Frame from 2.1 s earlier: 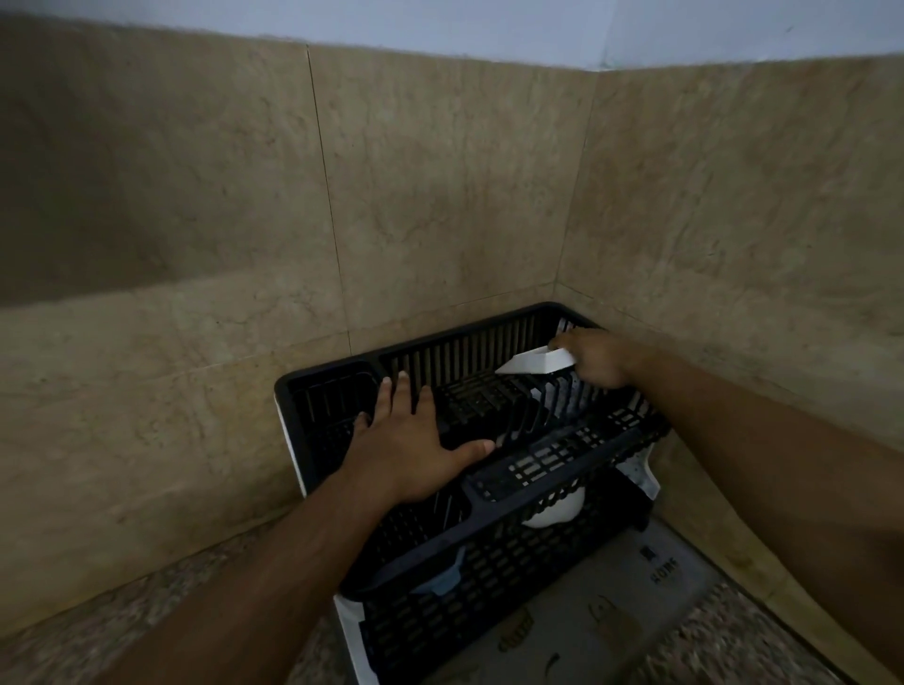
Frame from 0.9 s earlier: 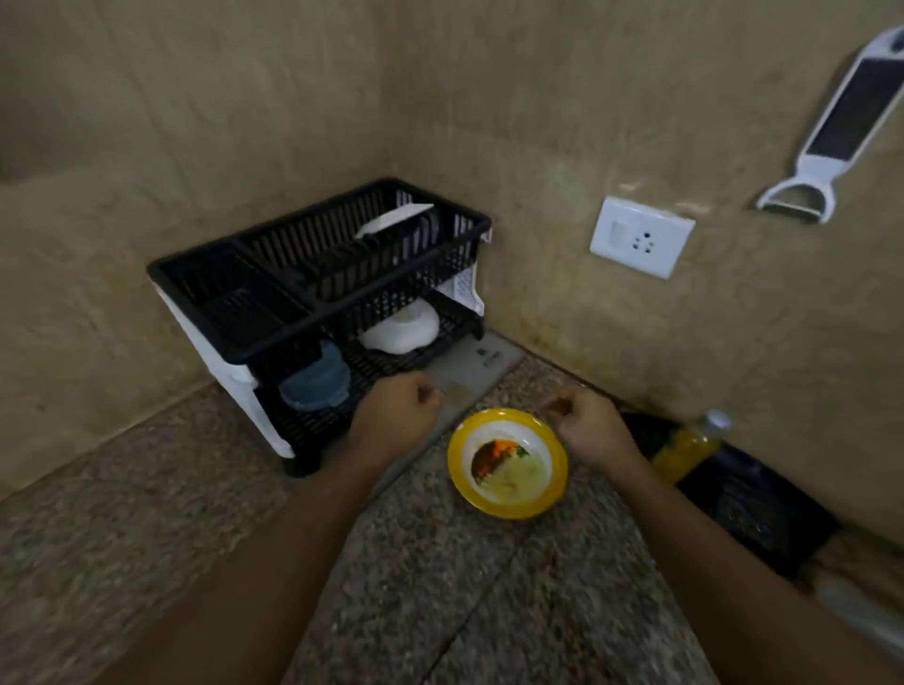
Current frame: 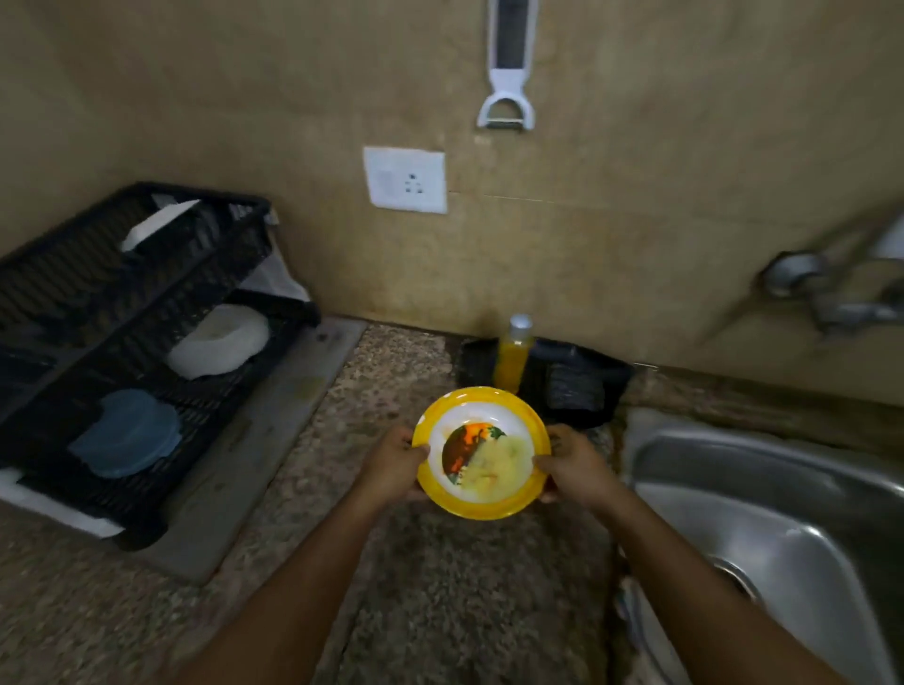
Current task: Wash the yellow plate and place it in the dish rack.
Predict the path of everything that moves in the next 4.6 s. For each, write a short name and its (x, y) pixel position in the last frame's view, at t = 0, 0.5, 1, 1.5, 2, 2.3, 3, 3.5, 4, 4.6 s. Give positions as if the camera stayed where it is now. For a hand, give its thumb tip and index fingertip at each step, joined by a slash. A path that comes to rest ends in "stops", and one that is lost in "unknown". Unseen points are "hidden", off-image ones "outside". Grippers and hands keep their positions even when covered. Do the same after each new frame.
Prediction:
yellow-rimmed plate with white underside: (482, 452) (667, 468) (718, 452) (736, 459) (747, 459) (769, 456) (745, 444) (724, 483) (729, 472) (752, 462)
left hand: (426, 445)/(433, 446) (662, 458)/(663, 460) (723, 430)/(722, 429) (742, 437)/(747, 437) (752, 437)/(764, 422) (777, 440)/(796, 427) (769, 420)/(766, 400) (732, 489)/(766, 453) (747, 452)/(768, 444) (753, 448)/(767, 432)
right hand: (534, 458)/(533, 442) outside outside outside (785, 514)/(761, 465) (803, 490)/(773, 447) (801, 526)/(778, 472) (887, 516)/(863, 502) (841, 498)/(813, 473) (800, 495)/(761, 459)

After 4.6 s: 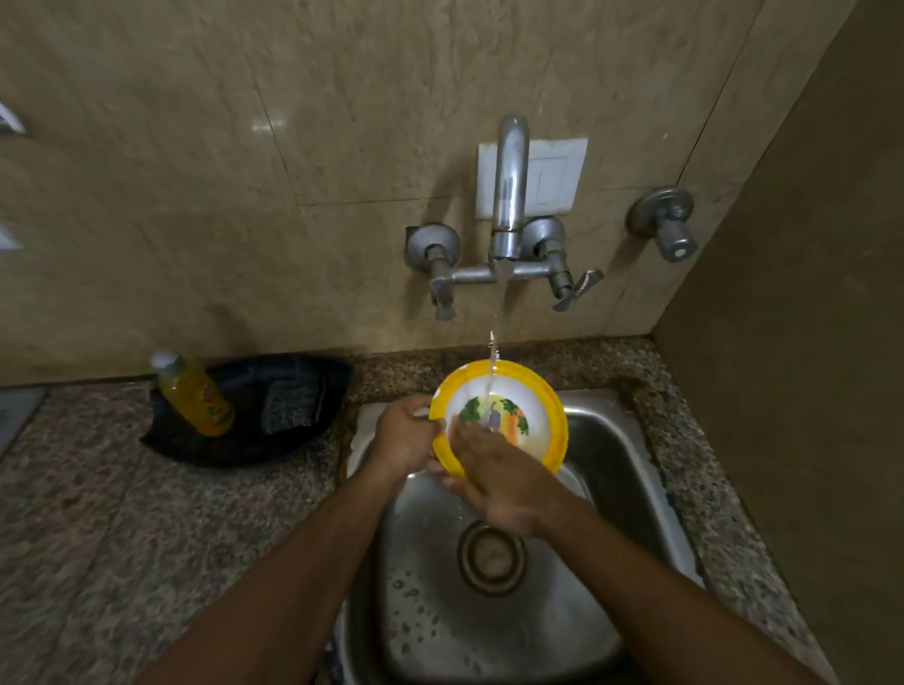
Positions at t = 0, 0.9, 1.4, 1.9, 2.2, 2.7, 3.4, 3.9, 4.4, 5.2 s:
yellow-rimmed plate with white underside: (499, 421) (497, 445) (496, 480) (483, 464) (475, 459) (488, 462) (485, 452) (464, 441) (471, 458) (483, 440)
left hand: (441, 426)/(448, 407) (441, 433)/(448, 413) (464, 413)/(472, 417) (443, 403)/(452, 406) (421, 409)/(431, 406) (442, 392)/(456, 408) (428, 393)/(443, 421) (413, 398)/(434, 405) (484, 392)/(479, 423) (424, 388)/(439, 396)
right hand: (448, 474)/(454, 434) (541, 442)/(559, 397) (505, 455)/(530, 411) (478, 443)/(494, 394) (512, 445)/(522, 388) (451, 451)/(457, 403) (445, 449)/(460, 395) (498, 432)/(518, 404) (501, 421)/(505, 421) (452, 447)/(464, 397)

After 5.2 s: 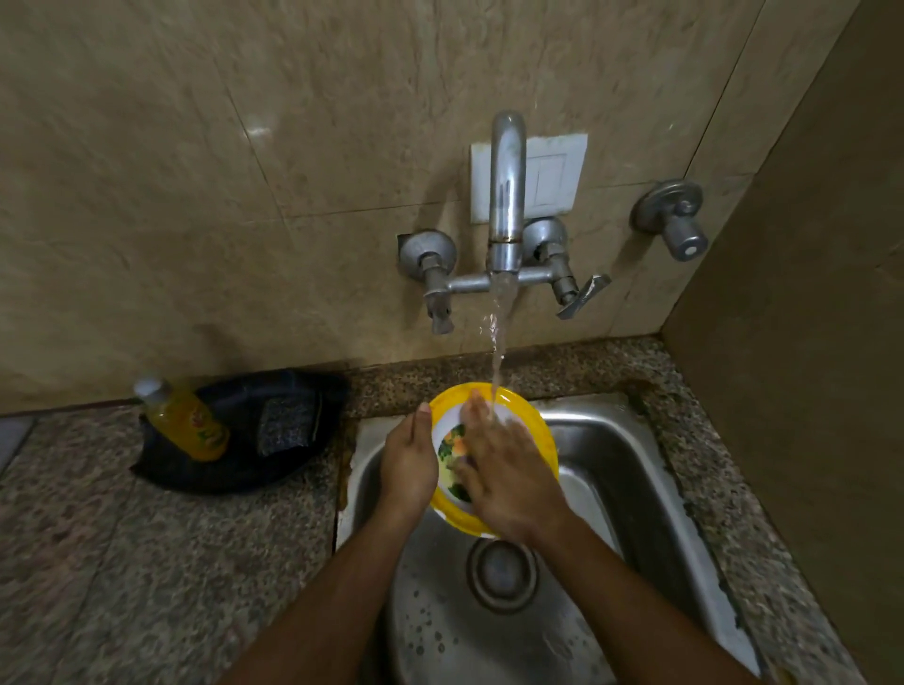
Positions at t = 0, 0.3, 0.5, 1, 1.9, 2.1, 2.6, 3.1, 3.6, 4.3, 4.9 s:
yellow-rimmed plate with white underside: (487, 456) (462, 468) (457, 465) (480, 441) (516, 425) (501, 436) (491, 424) (479, 439) (478, 454) (504, 454) (509, 444)
left hand: (424, 404)/(439, 410) (395, 425)/(405, 423) (389, 426)/(400, 425) (422, 390)/(440, 415) (461, 367)/(465, 405) (457, 371)/(457, 410) (445, 380)/(456, 389) (444, 380)/(453, 392) (451, 386)/(458, 400) (452, 402)/(465, 421) (452, 412)/(470, 410)
right hand: (455, 465)/(466, 410) (479, 463)/(484, 413) (484, 485)/(475, 439) (480, 518)/(453, 464) (508, 533)/(478, 464) (534, 545)/(490, 481) (476, 510)/(451, 455) (519, 519)/(490, 471) (513, 544)/(497, 454) (446, 503)/(449, 454) (537, 440)/(563, 393)

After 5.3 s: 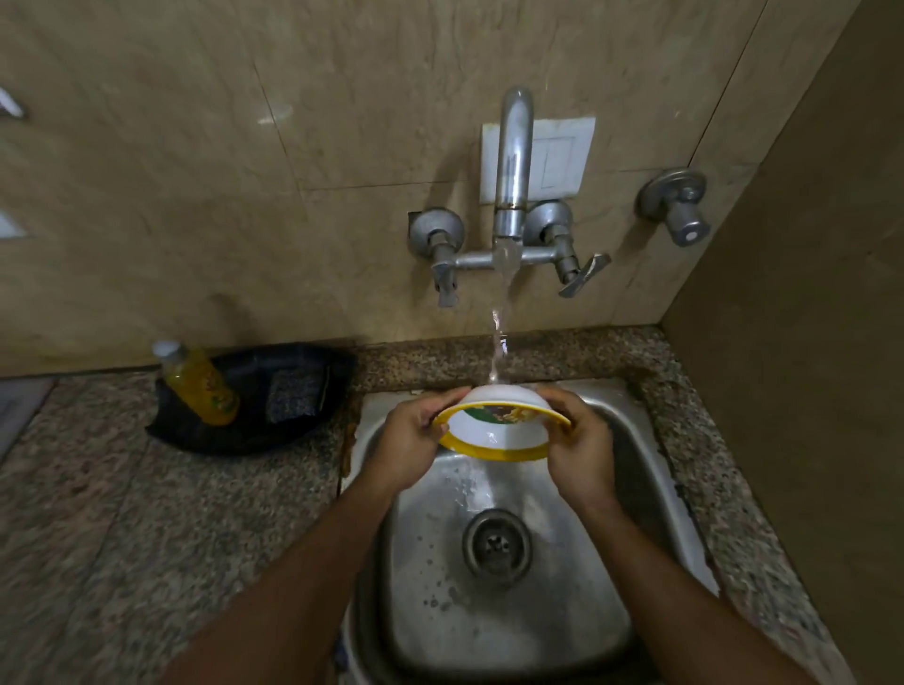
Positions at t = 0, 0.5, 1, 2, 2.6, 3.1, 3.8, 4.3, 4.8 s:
yellow-rimmed plate with white underside: (501, 422) (498, 428) (488, 448) (481, 430) (473, 433) (467, 425) (477, 418) (465, 426) (473, 411)
left hand: (450, 428)/(465, 387) (457, 402)/(472, 405) (469, 388)/(485, 405) (430, 380)/(449, 400) (444, 353)/(455, 393) (408, 367)/(433, 406) (409, 375)/(425, 394) (404, 369)/(432, 399) (383, 400)/(379, 406)
right hand: (550, 426)/(531, 396) (543, 476)/(519, 410) (507, 415)/(502, 374) (521, 386)/(513, 369) (487, 391)/(485, 350) (492, 405)/(497, 363) (528, 371)/(520, 383) (492, 395)/(490, 359) (518, 380)/(533, 352)

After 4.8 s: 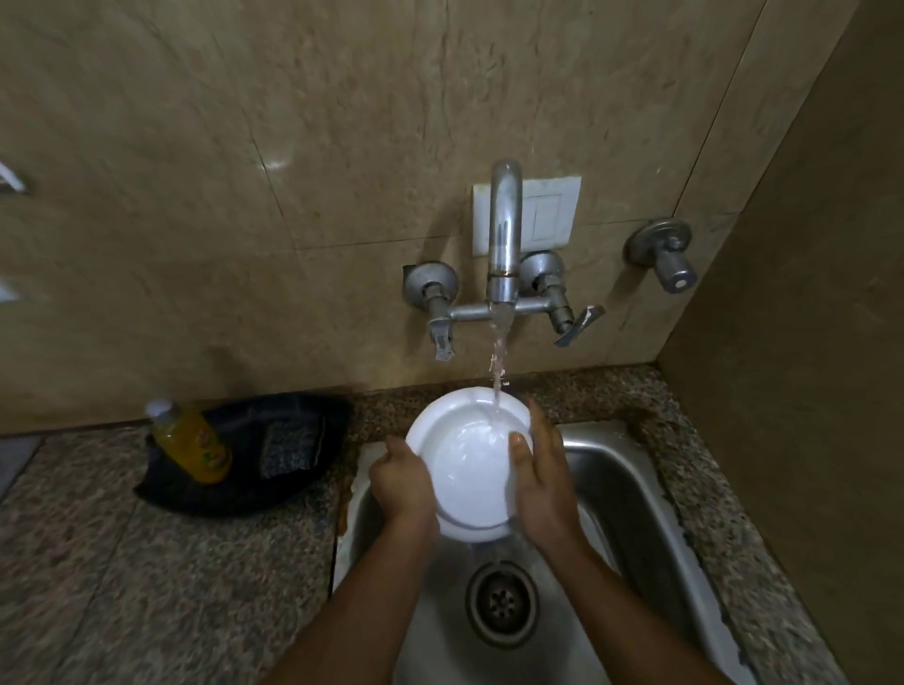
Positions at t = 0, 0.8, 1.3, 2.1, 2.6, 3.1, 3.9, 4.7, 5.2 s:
yellow-rimmed plate with white underside: (472, 463) (455, 465) (482, 465) (524, 441) (476, 440) (473, 453) (496, 467) (434, 494) (452, 498)
left hand: (379, 454)/(375, 459) (413, 417)/(424, 441) (457, 407)/(463, 432) (491, 404)/(506, 401) (420, 433)/(437, 425) (413, 409)/(449, 451) (441, 426)/(459, 429) (385, 512)/(410, 442) (389, 492)/(412, 442)
right hand: (516, 433)/(530, 401) (482, 449)/(489, 404) (491, 426)/(514, 381) (567, 417)/(554, 419) (522, 427)/(509, 419) (513, 469)/(503, 454) (543, 453)/(534, 440) (556, 337)/(562, 322) (483, 516)/(474, 461)

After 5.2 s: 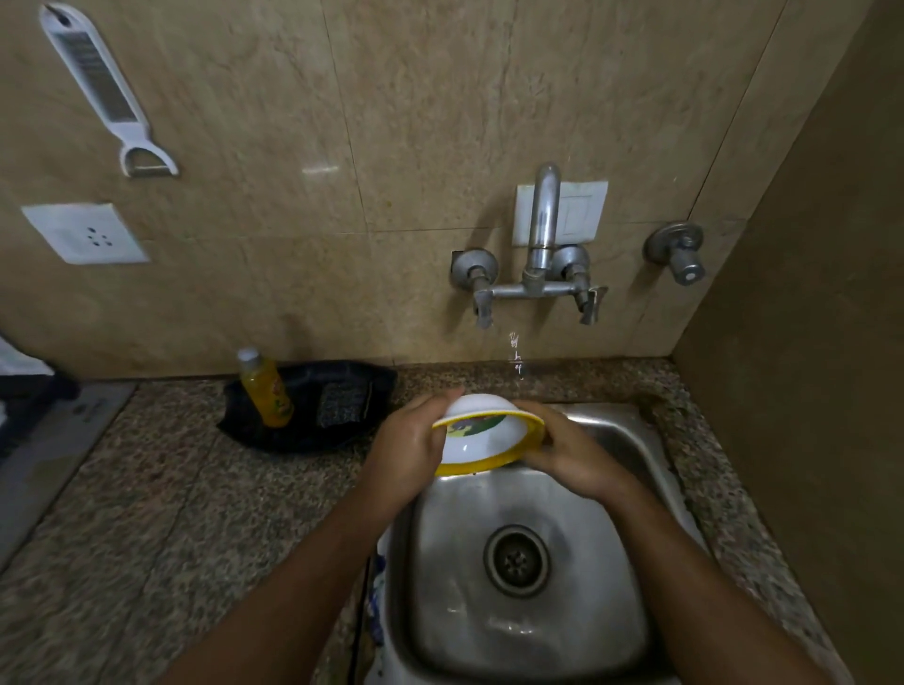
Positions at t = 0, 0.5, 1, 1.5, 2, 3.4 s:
yellow-rimmed plate with white underside: (486, 434) (489, 435) (485, 446) (431, 447) outside outside
left hand: (436, 424)/(456, 388) (433, 446)/(451, 403) (426, 460)/(443, 416) (386, 452)/(384, 421) outside outside
right hand: (510, 451)/(505, 406) (532, 450)/(529, 404) (528, 462)/(521, 420) (485, 446)/(466, 416) outside outside

